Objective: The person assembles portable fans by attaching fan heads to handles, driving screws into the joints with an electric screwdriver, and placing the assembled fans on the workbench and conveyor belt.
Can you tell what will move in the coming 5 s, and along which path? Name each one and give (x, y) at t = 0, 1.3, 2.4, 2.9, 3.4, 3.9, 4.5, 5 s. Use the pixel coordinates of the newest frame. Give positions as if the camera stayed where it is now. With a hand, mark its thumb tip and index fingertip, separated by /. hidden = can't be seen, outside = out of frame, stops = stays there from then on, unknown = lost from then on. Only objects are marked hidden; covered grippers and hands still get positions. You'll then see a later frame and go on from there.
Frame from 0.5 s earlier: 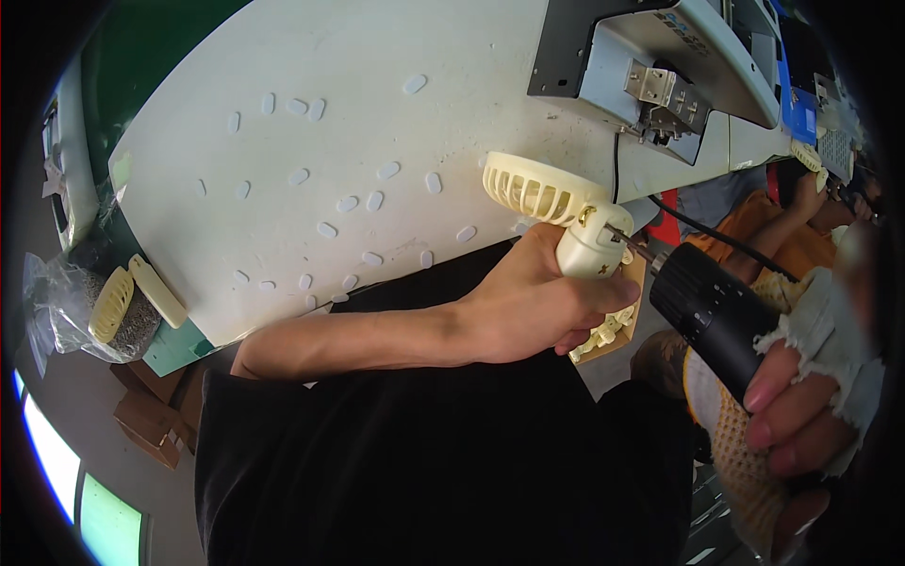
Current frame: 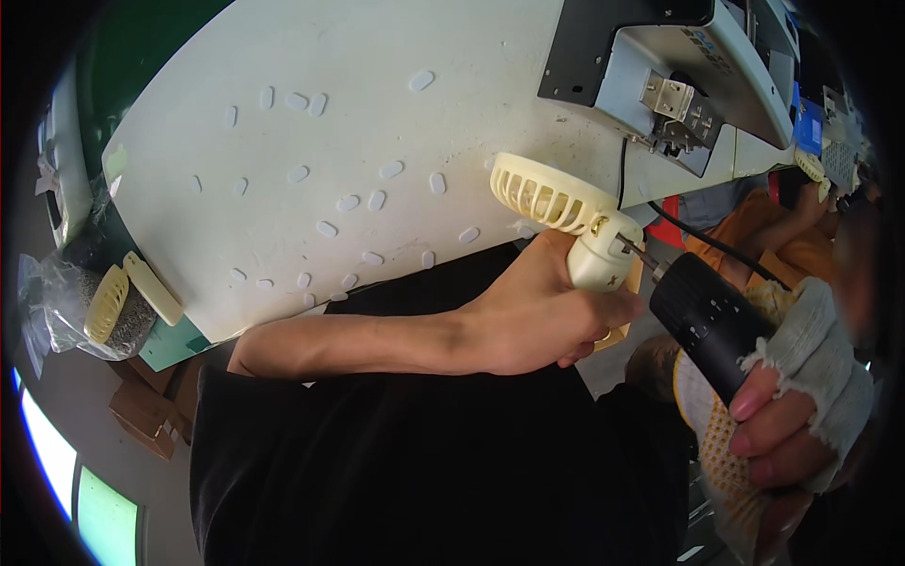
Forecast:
cream portable fan: (581, 222) (566, 235) (496, 204) outside hidden hidden hidden hidden
cream portable fan: (131, 291) (131, 291) (131, 291) (131, 291) (131, 291) (116, 262) (546, 237) (578, 246)
black electric screwdriver: (721, 337) (727, 335) (711, 427) (690, 383) (692, 353) (706, 342) (770, 321) (778, 244)
left hand: (632, 308)/(623, 304) (628, 302)/(595, 310) (544, 308)/(534, 291) outside (178, 70)/(154, 158) (163, 263)/(157, 268) (599, 242)/(599, 239) (642, 290)/(619, 302)
right hand: (773, 526)/(802, 459) (772, 557)/(831, 481) (729, 549)/(773, 519) (713, 403)/(743, 363) (722, 359)/(738, 330) (713, 343)/(728, 302) (827, 396)/(843, 363) unknown

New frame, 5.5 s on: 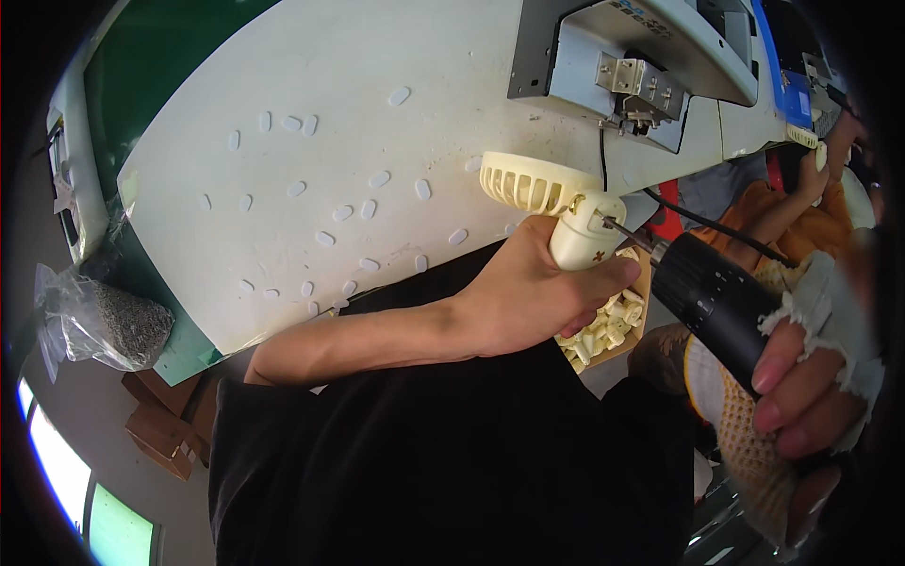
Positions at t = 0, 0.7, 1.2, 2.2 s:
black electric screwdriver: (728, 314) (714, 296) (752, 172) (716, 293)
right hand: (815, 507)/(850, 427) (807, 493)/(850, 410) (858, 283)/(863, 238) (805, 473)/(813, 413)

